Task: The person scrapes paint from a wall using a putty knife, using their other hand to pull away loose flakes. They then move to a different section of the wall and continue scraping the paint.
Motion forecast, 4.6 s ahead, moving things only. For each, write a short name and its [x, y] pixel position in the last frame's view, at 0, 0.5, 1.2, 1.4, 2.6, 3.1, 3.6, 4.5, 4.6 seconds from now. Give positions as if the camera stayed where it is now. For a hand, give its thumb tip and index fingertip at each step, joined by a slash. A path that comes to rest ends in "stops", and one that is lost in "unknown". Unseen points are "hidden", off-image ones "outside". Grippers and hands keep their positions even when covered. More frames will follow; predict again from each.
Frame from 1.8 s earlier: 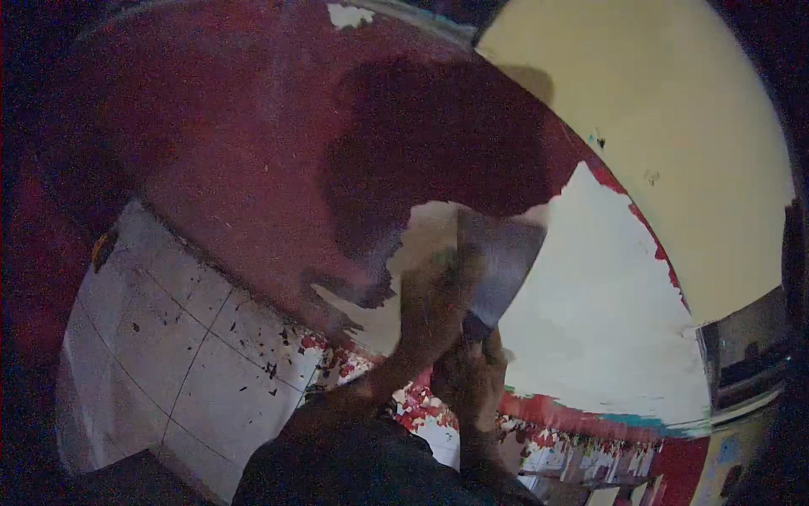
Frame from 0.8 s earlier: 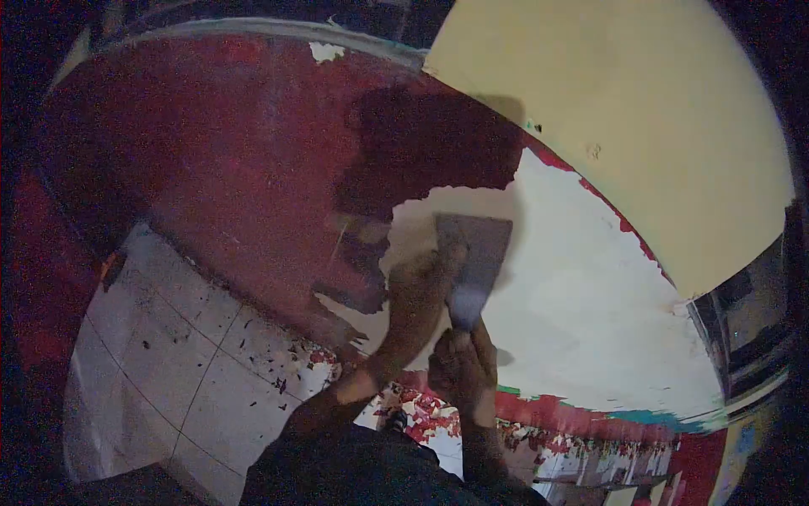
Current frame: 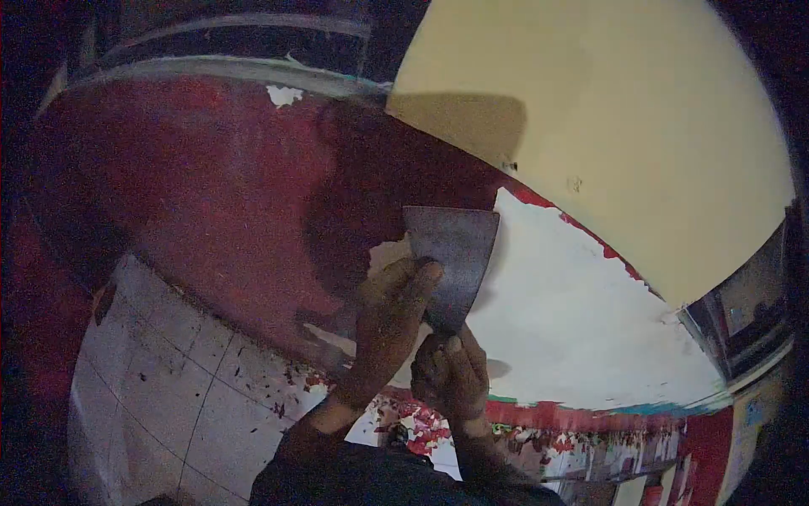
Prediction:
metal putty knife: [451, 268] [460, 292] [469, 299] [476, 278] [488, 299] [485, 301] [492, 280] [493, 305] [498, 264]
left hand: [438, 272]/[439, 280] [438, 293]/[435, 305] [452, 292]/[452, 305] [454, 285]/[458, 299] [468, 281]/[466, 300] [467, 287]/[464, 304] [476, 280]/[472, 292] [485, 280]/[476, 292] [486, 276]/[475, 287]
right hand: [452, 341]/[432, 311] [450, 361]/[444, 338] [470, 359]/[450, 336] [469, 361]/[446, 339] [485, 357]/[464, 332] [484, 365]/[467, 339] [483, 356]/[468, 328] [488, 359]/[469, 336] [495, 351]/[473, 324]

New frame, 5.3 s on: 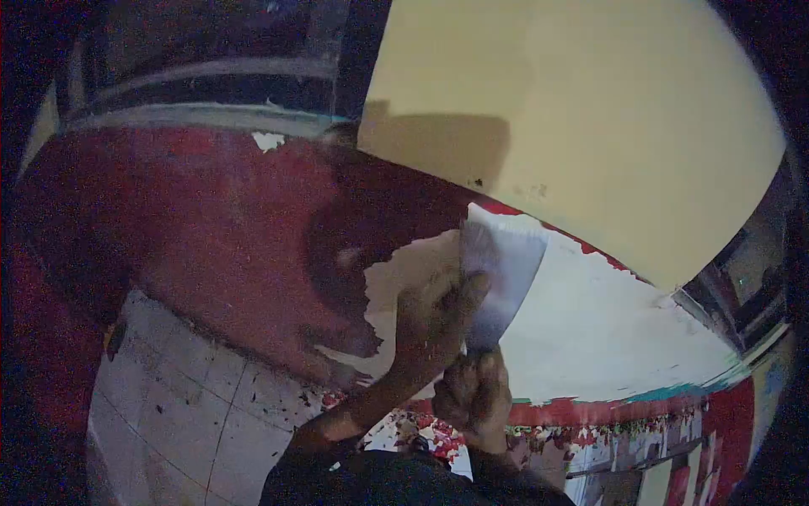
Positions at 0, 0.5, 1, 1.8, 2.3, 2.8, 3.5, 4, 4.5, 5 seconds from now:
metal putty knife: [497, 281] [510, 274] [503, 287] [506, 275] [499, 270] [477, 341] [560, 273] [513, 285] [454, 375] [494, 384]
left hand: [483, 283]/[473, 300] [506, 265]/[486, 279] [496, 282]/[481, 277] [499, 261]/[471, 282] [495, 263]/[470, 279] [481, 255]/[460, 213] [534, 322]/[559, 291] [472, 322]/[479, 290] [478, 347]/[505, 319] [491, 349]/[504, 323]
right hand: [495, 359]/[468, 330] [491, 347]/[466, 323] [491, 354]/[455, 347] [483, 334]/[452, 321] [475, 328]/[457, 307] [475, 380]/[459, 380] [545, 347]/[515, 337] [511, 338]/[489, 324] [453, 407]/[447, 408] [491, 415]/[478, 415]

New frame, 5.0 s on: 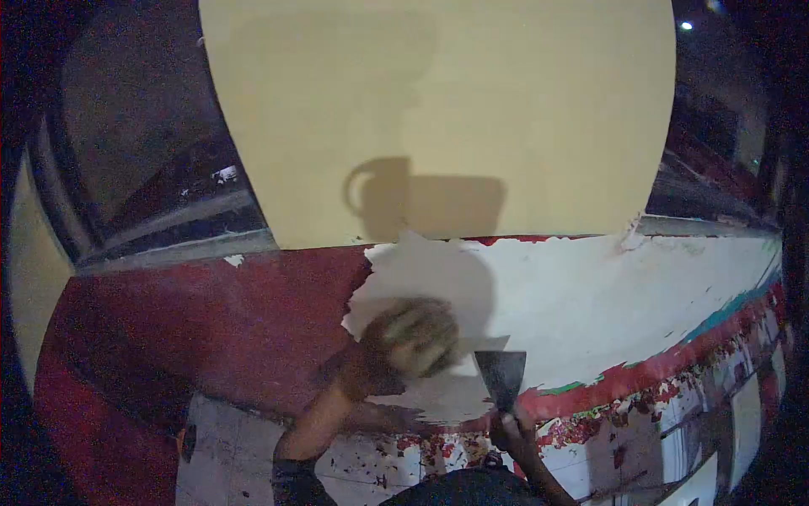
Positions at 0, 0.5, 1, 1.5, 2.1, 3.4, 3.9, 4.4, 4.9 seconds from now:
metal putty knife: [502, 383] [500, 317] [544, 326] [551, 311] [524, 369] [660, 282] [652, 268] [614, 263] [676, 301]
left hand: [449, 356]/[450, 330] [457, 319]/[465, 296] [507, 264]/[515, 236] [531, 282]/[540, 255] [590, 252]/[611, 232] [559, 351]/[579, 334] [550, 352]/[569, 332] [626, 241]/[650, 193] [629, 267]/[640, 228]
right hand: [506, 413]/[496, 416] [508, 356]/[490, 347] [540, 356]/[528, 352] [558, 336]/[539, 338] [536, 400]/[530, 398] [649, 311]/[630, 315] [639, 297]/[621, 298] [635, 295]/[622, 295] [666, 327]/[653, 333]

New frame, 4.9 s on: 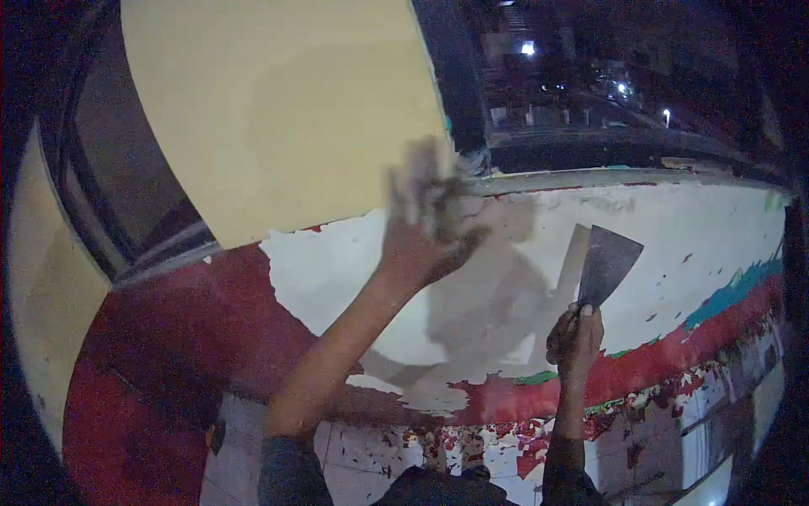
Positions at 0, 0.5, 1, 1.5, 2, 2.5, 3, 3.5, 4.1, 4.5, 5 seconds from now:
metal putty knife: [603, 272] [542, 281] [389, 265] [378, 265] [403, 267] [384, 267] [327, 270] [309, 275] [321, 285] [281, 282] [313, 262]
left hand: [475, 234]/[475, 189] [441, 334]/[455, 314] [226, 281]/[223, 273] [241, 268]/[235, 254] [247, 271]/[243, 258] [250, 269]/[246, 258] [241, 266]/[236, 255] [228, 267]/[225, 258] [212, 265]/[208, 255] [218, 266]/[211, 253] [225, 267]/[219, 254]
right hand: [589, 304]/[574, 312] [533, 316]/[522, 323] [375, 293]/[378, 299] [363, 288]/[373, 290] [381, 288]/[391, 288] [363, 289]/[370, 295] [313, 291]/[321, 290] [298, 296]/[307, 294] [305, 303]/[313, 303] [281, 306]/[290, 293] [301, 271]/[335, 255]

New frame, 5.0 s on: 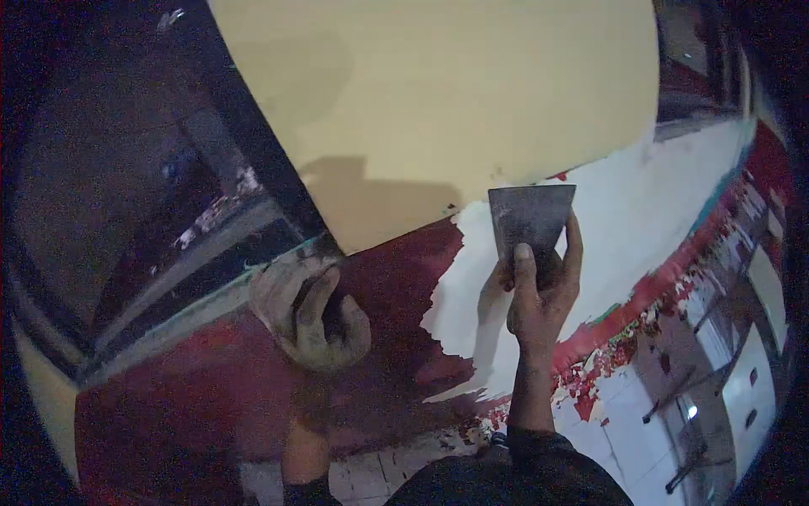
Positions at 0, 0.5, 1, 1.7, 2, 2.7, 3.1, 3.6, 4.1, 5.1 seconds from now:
metal putty knife: [531, 230] [483, 255] [525, 258] [519, 249] [503, 251] [495, 260] [489, 252] [465, 261] [539, 262] [514, 211]
left hand: [343, 296]/[331, 269] [351, 305]/[335, 275] [354, 306]/[342, 277] [352, 302]/[342, 274] [359, 298]/[342, 265] [358, 298]/[348, 262] [363, 290]/[354, 261] [365, 286]/[354, 262] [367, 291]/[350, 258] [395, 276]/[334, 250]
right hand: [521, 248]/[564, 212] [480, 268]/[539, 235] [511, 271]/[567, 244] [505, 264]/[561, 237] [485, 273]/[539, 239] [485, 276]/[546, 242] [483, 271]/[537, 237] [476, 278]/[531, 242] [523, 285]/[580, 241] [525, 239]/[532, 173]

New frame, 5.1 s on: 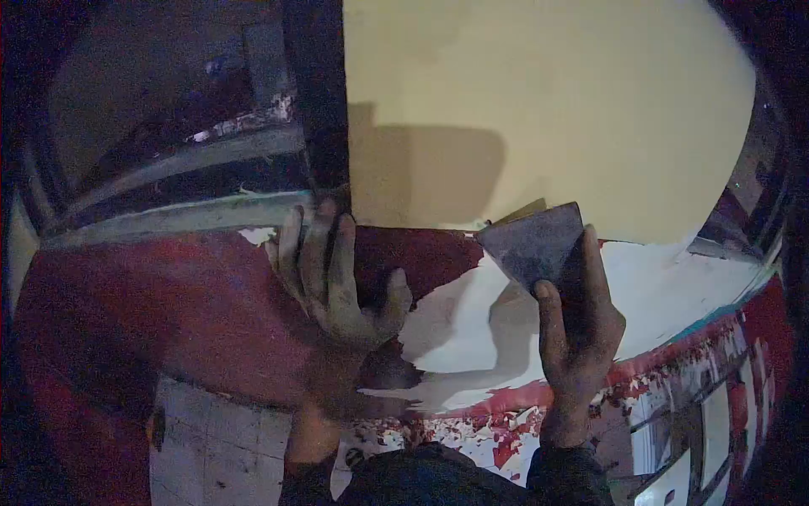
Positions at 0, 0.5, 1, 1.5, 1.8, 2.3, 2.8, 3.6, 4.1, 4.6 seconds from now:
metal putty knife: [544, 256] [531, 253] [530, 246] [538, 238] [567, 254] [539, 248] [532, 250] [514, 231] [493, 232] [505, 240]
left hand: [397, 267]/[346, 213] [394, 272]/[347, 218] [390, 270]/[350, 220] [405, 278]/[364, 245] [462, 248]/[430, 239] [455, 243]/[439, 259] [415, 293]/[403, 269] [401, 283]/[382, 237] [399, 286]/[379, 248] [395, 295]/[380, 259]
right hand: [541, 288]/[577, 228] [532, 281]/[570, 225] [542, 278]/[570, 215] [546, 279]/[578, 216] [565, 282]/[608, 226] [544, 285]/[579, 224] [537, 282]/[573, 221] [524, 264]/[525, 195] [522, 271]/[539, 198] [510, 282]/[534, 212]

